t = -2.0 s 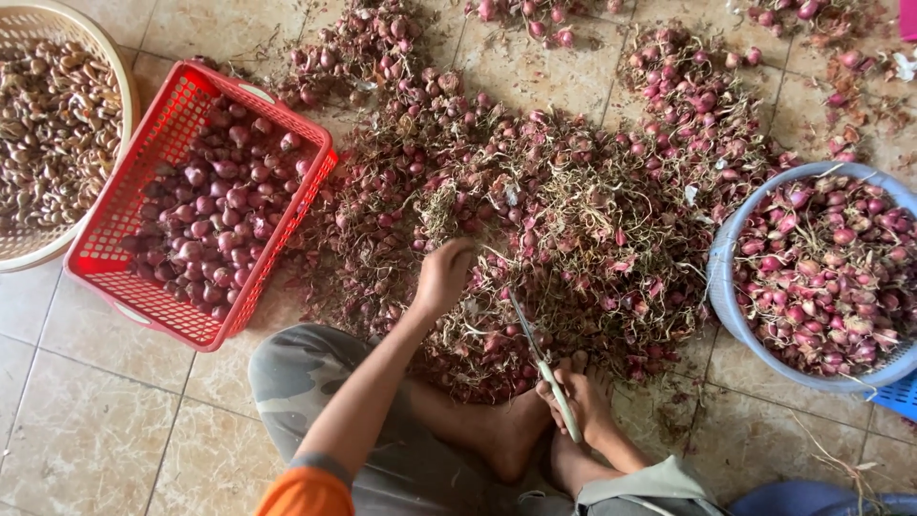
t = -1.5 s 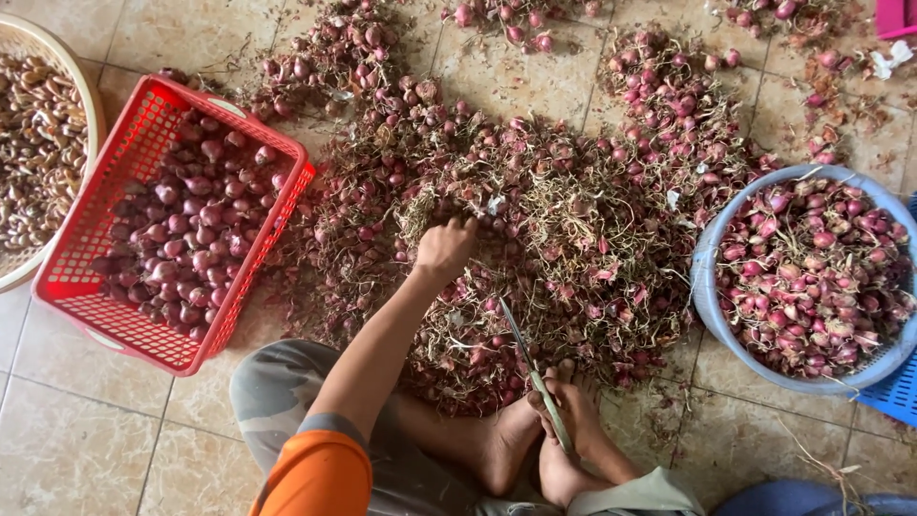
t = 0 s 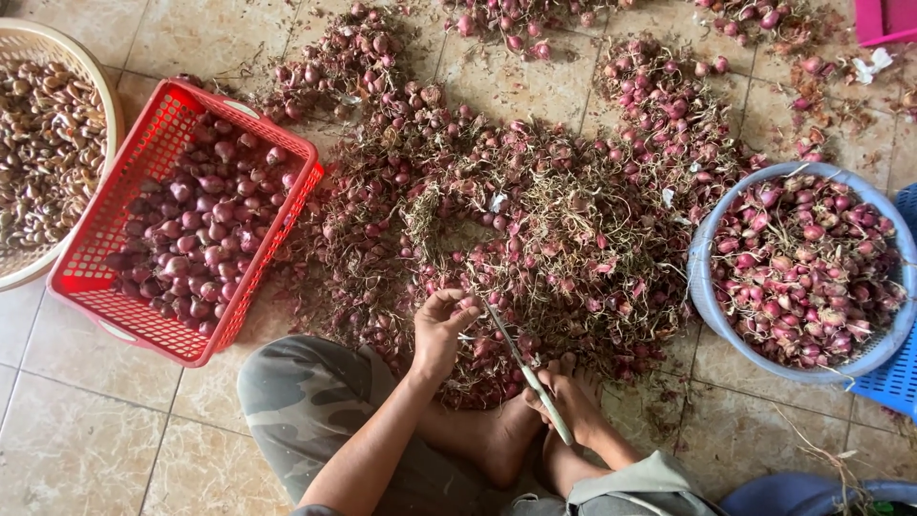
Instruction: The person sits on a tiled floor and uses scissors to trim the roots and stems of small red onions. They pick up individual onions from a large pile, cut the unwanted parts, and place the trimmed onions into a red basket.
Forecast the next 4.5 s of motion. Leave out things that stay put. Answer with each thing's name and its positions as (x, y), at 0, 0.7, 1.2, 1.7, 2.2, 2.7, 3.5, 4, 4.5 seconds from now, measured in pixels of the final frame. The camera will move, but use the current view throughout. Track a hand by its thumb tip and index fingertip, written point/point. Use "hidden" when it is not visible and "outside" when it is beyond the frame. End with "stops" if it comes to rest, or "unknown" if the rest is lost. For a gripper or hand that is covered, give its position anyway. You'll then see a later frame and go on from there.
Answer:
scissors with pale green handles: (527, 373) (542, 352) (562, 341) (573, 338) (559, 339) (554, 345) (535, 335) (561, 325) (557, 328)
small red onion: (468, 304) (493, 326) (531, 369) (526, 374) hidden hidden hidden hidden hidden
small red onion: hidden hidden hidden hidden hidden hidden (467, 317) (514, 349) (493, 329)
left hand: (475, 310)/(464, 296) (490, 329)/(492, 314) (525, 370)/(524, 363) (517, 365)/(523, 362) (423, 289)/(440, 273) (417, 278)/(424, 276) (466, 315)/(467, 309) (502, 338)/(506, 335) (479, 323)/(485, 311)
right hand: (520, 393)/(535, 401) (532, 379)/(538, 385) (528, 382)/(545, 363) (536, 367)/(556, 361) (531, 374)/(542, 367) (529, 379)/(538, 372) (518, 378)/(541, 362) (523, 346)/(545, 346) (530, 357)/(547, 358)

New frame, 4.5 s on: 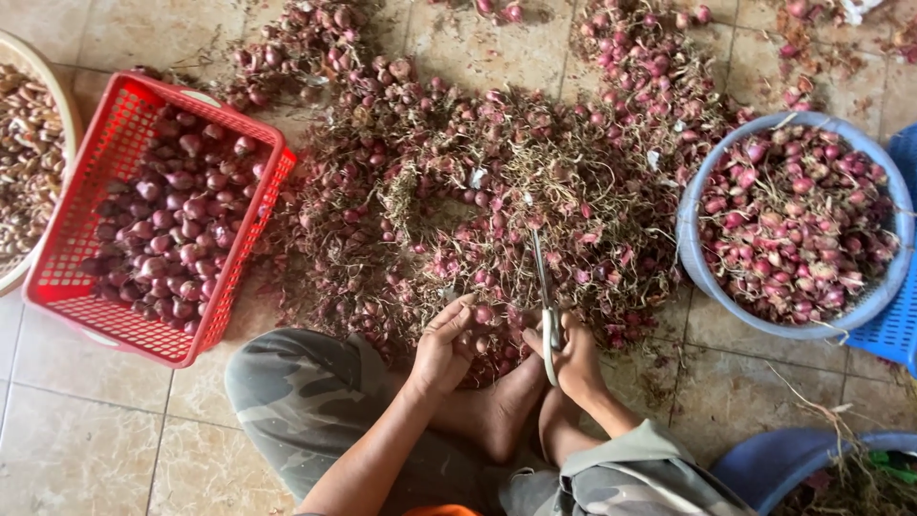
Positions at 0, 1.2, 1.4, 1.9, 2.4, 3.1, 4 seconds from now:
scissors with pale green handles: (547, 308) (518, 359) (516, 356) (531, 345) (543, 346) (560, 347) (577, 336)
small red onion: (481, 314) (456, 310) (451, 311) (156, 256) hidden hidden hidden
left hand: (467, 309)/(472, 296) (461, 311)/(460, 307) (458, 317)/(455, 309) (167, 280)/(157, 301) (417, 204)/(390, 166) (389, 184)/(392, 173) (439, 203)/(440, 173)
right hand: (522, 339)/(539, 339) (524, 370)/(520, 382) (529, 364)/(526, 385) (533, 365)/(522, 372) (544, 365)/(531, 369) (563, 359)/(544, 374) (574, 363)/(567, 365)

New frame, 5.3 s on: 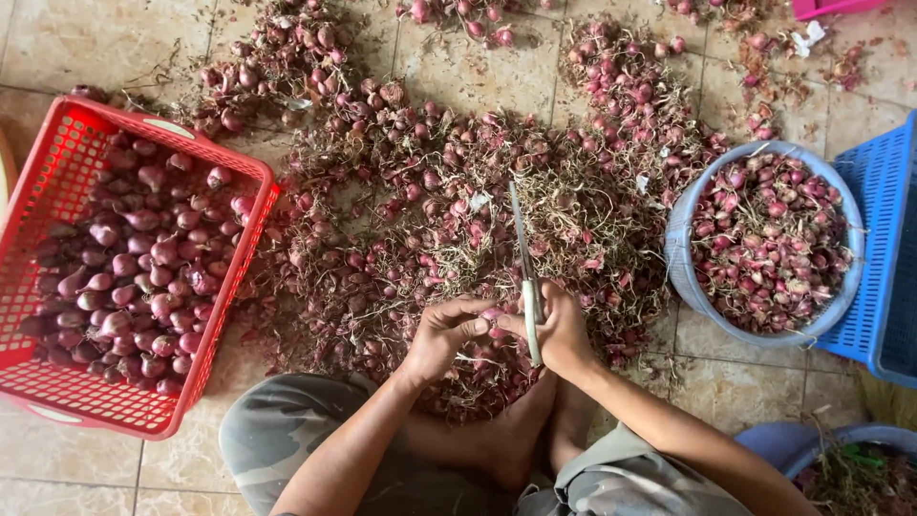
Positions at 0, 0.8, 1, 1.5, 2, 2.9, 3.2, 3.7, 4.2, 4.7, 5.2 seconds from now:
scissors with pale green handles: (527, 280) (569, 272) (541, 328) (524, 339) (555, 324) (522, 308) (511, 310) (508, 312) (493, 344) (476, 348) (473, 350)
small red onion: (493, 318) (473, 300) (452, 286) (462, 291) (511, 341) hidden hidden hidden hidden hidden hidden
small red onion with dry stem: hidden hidden hidden hidden hidden hidden hidden (355, 280) (376, 290) (384, 294) (387, 303)
left hand: (489, 324)/(497, 304) (463, 300)/(470, 289) (434, 283)/(438, 275) (447, 289)/(449, 273) (497, 337)/(505, 322) (257, 283)/(272, 272) (258, 288)/(281, 284) (354, 282)/(354, 268) (366, 277)/(372, 289) (368, 296)/(373, 285) (377, 301)/(377, 299)
right hand: (497, 327)/(520, 318) (533, 309)/(548, 302) (548, 335)/(544, 363) (534, 352)/(530, 368) (518, 363)/(538, 340) (519, 341)/(520, 322) (504, 340)/(507, 326) (502, 343)/(499, 330) (489, 368)/(501, 370) (484, 365)/(483, 373) (484, 357)/(478, 375)

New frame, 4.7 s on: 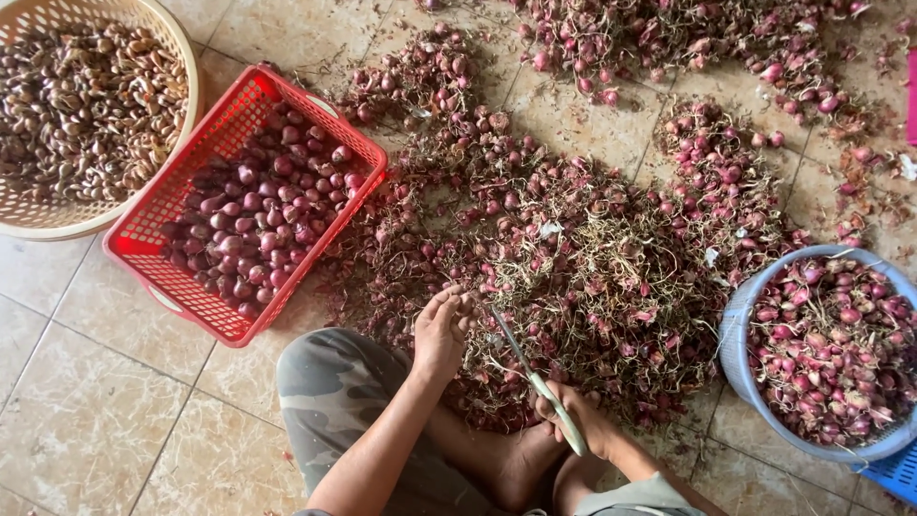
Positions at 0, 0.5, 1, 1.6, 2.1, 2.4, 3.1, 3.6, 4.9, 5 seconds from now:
small red onion with dry stem: (468, 300) (468, 309) (468, 307) (470, 320) (481, 326) (463, 320) hidden hidden hidden hidden
small red onion with dry roots: hidden hidden hidden hidden hidden hidden (433, 254) (449, 288) (455, 280) (465, 289)
left hand: (455, 298)/(461, 289) (459, 305)/(460, 303) (454, 304)/(460, 295) (462, 315)/(464, 314) (484, 328)/(477, 315) (459, 331)/(464, 319) (434, 254)/(432, 251) (444, 290)/(452, 286) (457, 293)/(459, 269) (466, 304)/(467, 275)
right hand: (538, 397)/(535, 405) (541, 389)/(530, 405) (539, 397)/(531, 405) (536, 399)/(524, 407) (546, 380)/(529, 397) (540, 397)/(541, 406) (550, 391)/(535, 404) (539, 400)/(535, 410) (541, 403)/(532, 415) (547, 399)/(535, 411)

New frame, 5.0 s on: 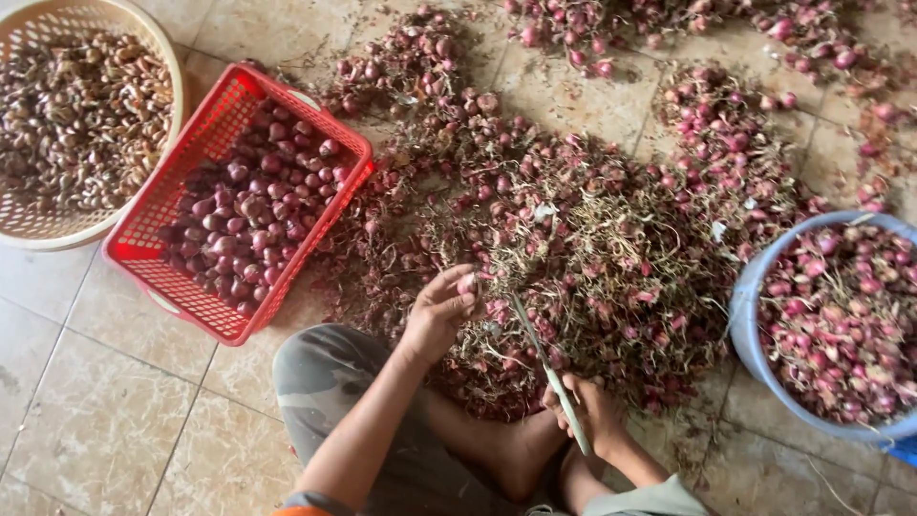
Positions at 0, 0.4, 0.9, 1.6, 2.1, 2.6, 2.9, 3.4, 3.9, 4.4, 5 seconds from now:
scissors with pale green handles: (552, 374) (591, 349) (577, 356) (606, 362) (598, 361) (626, 354) (623, 349) (599, 359) (592, 363) (596, 366) (914, 379)
small red onion with dry roots: (468, 284) (557, 358) (556, 376) (568, 367) (570, 371) (570, 363) (547, 358) (559, 368) (503, 328) (546, 360) (515, 354)
left hand: (470, 299)/(470, 270) (549, 350)/(550, 340) (552, 367)/(555, 364) (563, 364)/(561, 359) (562, 365)/(562, 356) (569, 360)/(569, 347) (533, 349)/(546, 339) (557, 362)/(559, 354) (496, 318)/(499, 320) (545, 344)/(542, 354) (509, 351)/(520, 351)
right hand: (559, 391)/(547, 404) (547, 381)/(576, 366) (572, 372)/(584, 373) (561, 379)/(590, 365) (575, 374)/(591, 370) (597, 359)/(610, 355) (596, 367)/(609, 358) (558, 375)/(584, 369) (563, 383)/(577, 376) (563, 379)/(577, 383) (836, 372)/(859, 379)

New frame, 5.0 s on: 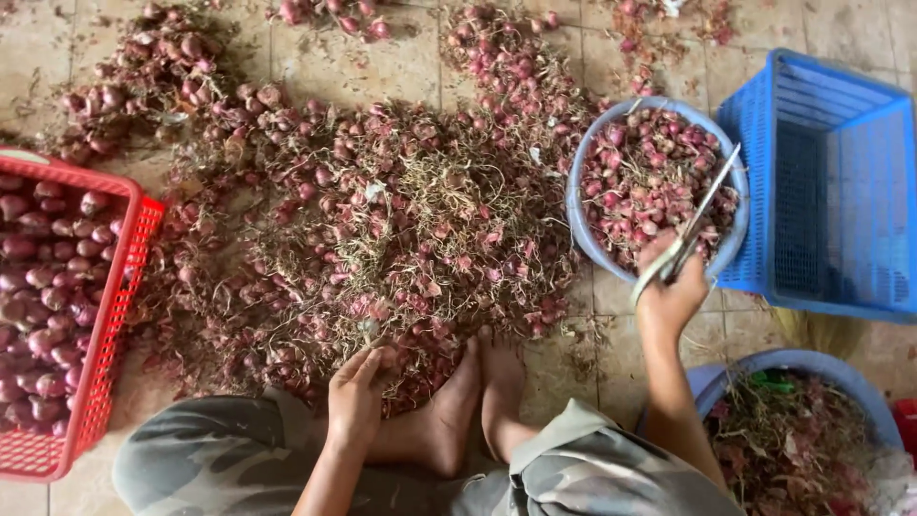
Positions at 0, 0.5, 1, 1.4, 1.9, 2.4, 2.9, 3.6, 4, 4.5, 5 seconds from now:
scissors with pale green handles: (685, 236) (469, 362) (471, 350) (477, 353) (473, 359) (454, 377) (427, 371) (437, 376) (445, 376) (447, 379) (439, 356)
small red onion with dry roots: (384, 353) (365, 329) (378, 341) (35, 356) hidden hidden hidden hidden hidden hidden hidden
left hand: (377, 352)/(388, 347) (367, 332)/(356, 316) (394, 344)/(375, 333) (93, 331)/(84, 334) (213, 252)/(221, 248) (256, 285)/(261, 276) (298, 321)/(310, 307) (289, 213)/(293, 210) (276, 209)/(286, 201) (315, 214)/(317, 211) (335, 311)/(340, 321)
right hand: (637, 253)/(653, 252) (481, 328)/(463, 352) (481, 357)/(476, 377) (480, 367)/(484, 382) (476, 374)/(478, 392) (469, 374)/(463, 403) (444, 371)/(442, 398) (443, 384)/(445, 401) (457, 375)/(450, 394) (445, 397)/(451, 402) (433, 378)/(440, 386)

